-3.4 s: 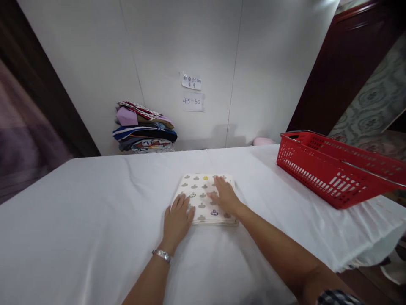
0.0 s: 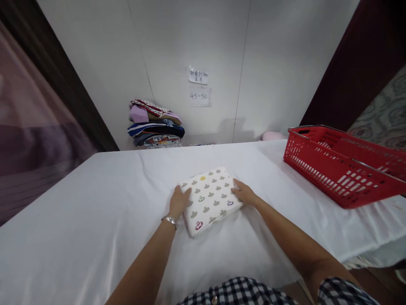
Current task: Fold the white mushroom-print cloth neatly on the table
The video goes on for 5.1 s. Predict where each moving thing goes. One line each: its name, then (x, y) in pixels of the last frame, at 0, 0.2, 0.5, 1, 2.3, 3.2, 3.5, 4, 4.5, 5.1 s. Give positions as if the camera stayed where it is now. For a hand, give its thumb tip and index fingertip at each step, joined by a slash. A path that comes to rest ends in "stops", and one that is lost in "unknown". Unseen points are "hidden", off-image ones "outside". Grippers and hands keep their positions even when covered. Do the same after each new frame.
white mushroom-print cloth: (209, 198) (201, 196) stops
left hand: (189, 189)/(180, 185) (182, 182)/(173, 179) (182, 189)/(175, 183) (186, 192)/(181, 185) (187, 223)/(188, 214) (191, 222)/(194, 217) (192, 222)/(194, 215) (192, 220)/(196, 215) (191, 224)/(194, 213) (188, 224)/(188, 209)
right hand: (230, 188)/(231, 178) (225, 197)/(225, 187) (215, 192)/(218, 179) (205, 181)/(210, 172) (219, 217)/(215, 213) (220, 215)/(214, 212) (219, 219)/(213, 214) (220, 215)/(214, 213) (220, 219)/(213, 213) (224, 217)/(214, 211)

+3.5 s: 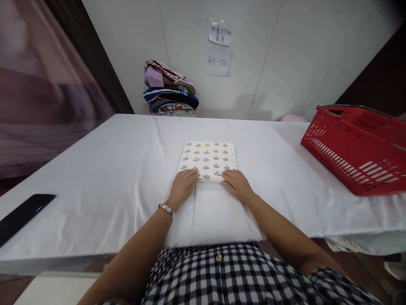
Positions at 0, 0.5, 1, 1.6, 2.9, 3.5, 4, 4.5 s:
left hand: (199, 179)/(201, 175) (199, 178)/(203, 175) (198, 181)/(202, 173) (195, 182)/(196, 170) (212, 152)/(205, 145) (220, 152)/(216, 145) (200, 164)/(200, 159) (201, 190)/(203, 174)
right hand: (223, 182)/(219, 177) (225, 179)/(220, 177) (224, 182)/(219, 177) (229, 181)/(220, 175) (209, 190)/(205, 178) unknown

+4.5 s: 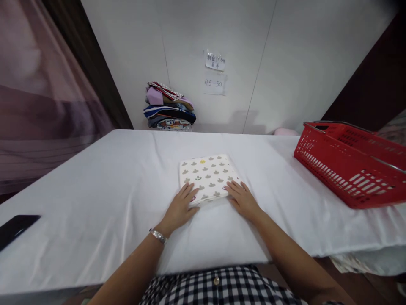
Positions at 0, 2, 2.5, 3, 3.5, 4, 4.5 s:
white mushroom-print cloth: (209, 177) (224, 181) (210, 190) (211, 189) (216, 171) (220, 173) (221, 174)
left hand: (197, 207)/(199, 189) (186, 153)/(183, 142) (184, 170)/(178, 168) unknown
right hand: (232, 198)/(224, 188) (254, 145)/(256, 126) (225, 168)/(228, 161) (226, 169)/(224, 153) (226, 160)/(226, 152) (242, 168)/(242, 160) (220, 187)/(215, 185)

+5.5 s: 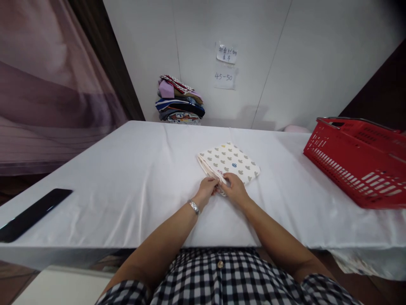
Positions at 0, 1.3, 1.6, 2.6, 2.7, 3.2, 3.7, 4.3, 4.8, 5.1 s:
left hand: (221, 180)/(219, 184) (221, 181)/(219, 179) (218, 177)/(209, 172) (209, 168)/(200, 165) (208, 169)/(201, 165) (204, 171)/(198, 167) (203, 172)/(195, 166) (215, 191)/(203, 176) (213, 196)/(204, 177) (211, 182)/(212, 174)
right hand: (221, 182)/(222, 179) (225, 179)/(224, 179) (227, 177)/(225, 178) (232, 166)/(230, 163) (224, 166)/(222, 161) (208, 172)/(205, 167) (209, 171)/(206, 167) (220, 183)/(215, 178) (218, 186)/(213, 180) (216, 186)/(212, 179)

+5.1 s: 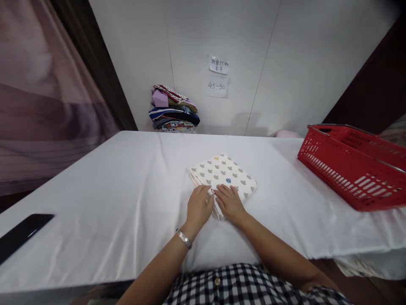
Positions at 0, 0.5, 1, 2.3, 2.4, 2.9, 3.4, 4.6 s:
white mushroom-print cloth: (223, 180) (223, 180) (221, 180) (221, 188) stops
left hand: (212, 195)/(212, 187) (211, 188)/(213, 183) (205, 178)/(204, 171) (201, 165)/(200, 166) (200, 165)/(200, 165) (197, 163)/(197, 163) (195, 163)/(195, 167) (210, 170)/(208, 163)
right hand: (217, 199)/(213, 191) (217, 214)/(210, 203) (215, 217)/(207, 207) (216, 159)/(210, 157) (215, 160)/(210, 158) (213, 158)/(212, 159) (211, 159)/(212, 159) (213, 160)/(214, 155)

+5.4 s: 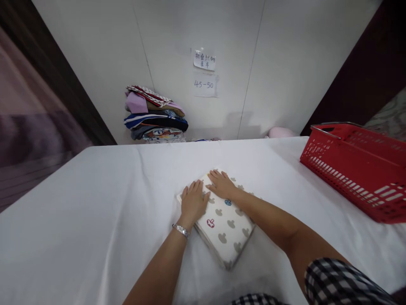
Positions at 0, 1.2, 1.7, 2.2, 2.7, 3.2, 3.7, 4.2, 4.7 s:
white mushroom-print cloth: (219, 212) (220, 211) (221, 210) (222, 211) (220, 211) (221, 211) (223, 209) (235, 194) (234, 195)
left hand: (208, 193)/(204, 182) (205, 193)/(204, 182) (195, 187)/(193, 183) (193, 186)/(191, 188) (189, 186)/(191, 189) (190, 187)/(191, 190) (191, 188)/(191, 192) (204, 197)/(204, 203) (207, 193)/(204, 198)
right hand: (207, 187)/(207, 176) (206, 190)/(206, 179) (207, 189)/(205, 179) (214, 173)/(210, 172) (211, 171)/(210, 171) (216, 172)/(219, 166) (249, 197)/(251, 189) (228, 177)/(228, 170) (214, 181)/(212, 176)

